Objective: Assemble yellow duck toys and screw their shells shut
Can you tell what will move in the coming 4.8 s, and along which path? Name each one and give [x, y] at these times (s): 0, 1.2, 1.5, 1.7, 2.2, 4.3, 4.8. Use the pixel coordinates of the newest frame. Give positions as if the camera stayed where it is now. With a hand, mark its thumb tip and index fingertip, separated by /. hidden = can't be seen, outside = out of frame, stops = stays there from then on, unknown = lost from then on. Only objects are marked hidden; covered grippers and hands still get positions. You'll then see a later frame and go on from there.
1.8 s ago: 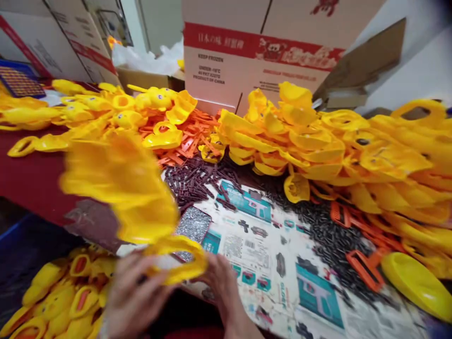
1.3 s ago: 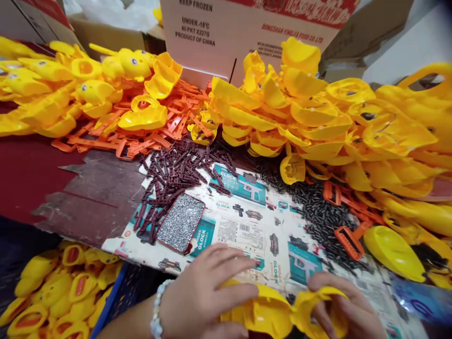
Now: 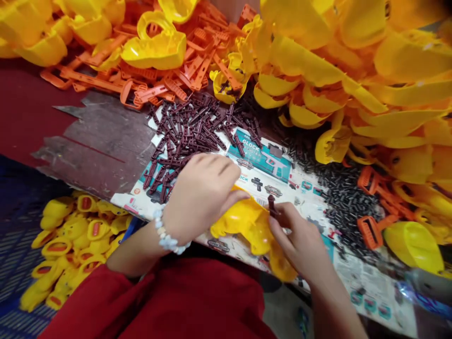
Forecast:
yellow duck shell half: [249, 226] [242, 211] [243, 210] [240, 211] [252, 214] hidden [248, 243]
maroon plastic link: [273, 205] [235, 182] [232, 181] [229, 182] [250, 192] hidden [255, 209]
left hand: [247, 192]/[235, 191] [265, 257]/[261, 250] [266, 260]/[263, 250] [268, 264]/[262, 252] [265, 259]/[259, 250] [119, 54]/[131, 73] unknown
right hand: [276, 220]/[273, 216] [256, 195]/[254, 200] [255, 192]/[253, 197] [253, 197]/[252, 203] [248, 148]/[250, 150] unknown

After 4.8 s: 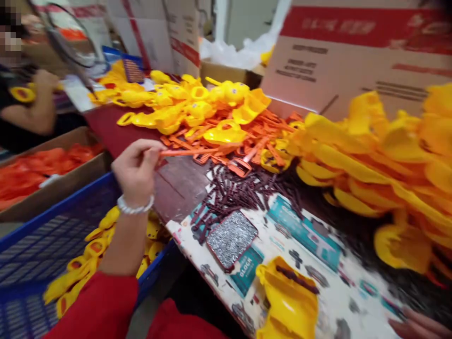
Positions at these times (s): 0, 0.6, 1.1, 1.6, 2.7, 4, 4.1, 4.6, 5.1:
yellow duck shell half: [288, 306] [303, 322] [299, 338] outside outside [301, 326] [302, 328] [302, 329] [298, 309]
maroon plastic link: [297, 278] [318, 274] [317, 285] [318, 293] [312, 289] [304, 279] [303, 278] [308, 287] [307, 284]
maroon plastic link: hidden hidden hidden hidden hidden [289, 281] [290, 282] [290, 287] [295, 291]
orange trigger lever: [194, 152] outside outside outside outside outside outside outside [311, 335]
small black spring: hidden hidden hidden hidden hidden [306, 312] [308, 319] [298, 308] [297, 299]
left hand: [158, 147]/[165, 150] [288, 284]/[307, 266] [280, 278]/[305, 271] [306, 297]/[307, 285] [299, 290]/[298, 280] [293, 295]/[296, 278] [291, 295]/[293, 276] [295, 304]/[292, 284] [291, 301]/[297, 291]

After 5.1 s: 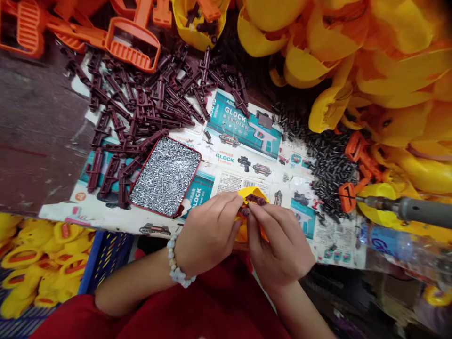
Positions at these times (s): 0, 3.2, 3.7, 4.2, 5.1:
yellow duck shell half: [249, 224] [250, 186] [240, 169] [242, 171] [248, 166]
orange trigger lever: [261, 235] [247, 198] [240, 185] [240, 189] [244, 183]
yellow duck shell half with screw holes: hidden hidden hidden [270, 206] [262, 227]
left hand: [241, 214]/[246, 200] [214, 222]/[209, 211] [195, 204]/[193, 187] [217, 219]/[213, 212] [216, 211]/[221, 209]

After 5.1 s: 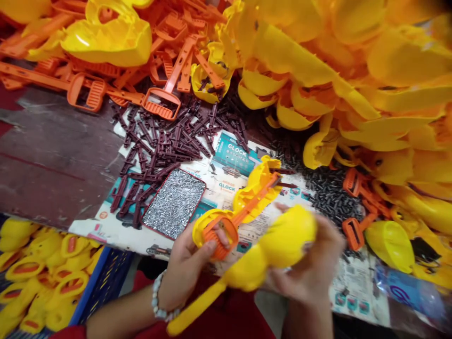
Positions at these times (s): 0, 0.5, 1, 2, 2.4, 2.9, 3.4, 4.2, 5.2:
yellow duck shell half: [246, 200] [248, 204] [247, 213] [244, 214] [245, 214] [243, 215] [245, 214] [241, 214] [247, 214]
orange trigger lever: [242, 215] [247, 220] [243, 236] [240, 235] [241, 234] [239, 235] [238, 235] [237, 237] [241, 236]
yellow duck shell half with screw holes: [258, 259] [269, 227] [285, 233] [284, 235] [285, 236] [284, 237] [282, 234] [284, 237] [284, 239]
left hand: [216, 238]/[221, 237] [206, 245]/[228, 243] [210, 264]/[227, 250] [205, 260]/[222, 250] [206, 260]/[223, 251] [205, 260]/[221, 250] [205, 262]/[218, 250] [204, 261]/[218, 250] [224, 287]/[220, 252]
right hand: [271, 256]/[302, 215] [280, 221]/[315, 201] [298, 224]/[336, 206] [294, 227]/[338, 210] [295, 228]/[340, 213] [297, 231]/[342, 215] [295, 228]/[340, 215] [295, 230]/[337, 214] [294, 232]/[335, 219]

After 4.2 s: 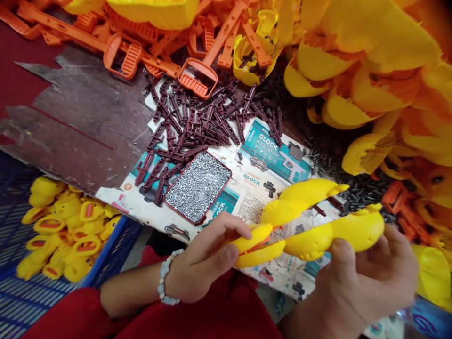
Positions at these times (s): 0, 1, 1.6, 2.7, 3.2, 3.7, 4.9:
yellow duck shell half: [286, 207] [286, 209] [284, 205] [352, 210] [362, 219] [368, 229] [339, 209]
orange trigger lever: [278, 231] [276, 231] [272, 226] [275, 250] [278, 248] [288, 248] [319, 239]
yellow duck shell half with screw holes: [314, 240] [312, 242] [313, 239] [367, 277] [362, 268] [383, 272] [354, 241]
left hand: [236, 249]/[252, 241] [250, 279]/[251, 243] [245, 263]/[250, 235] [296, 293]/[286, 243] [283, 259]/[281, 238] [257, 266]/[291, 236] [271, 294]/[285, 255]
right hand: [331, 235]/[392, 227] [329, 237]/[385, 232] [327, 239]/[389, 238] [285, 265]/[278, 244] [364, 255]/[378, 225] outside [391, 233]/[378, 204]

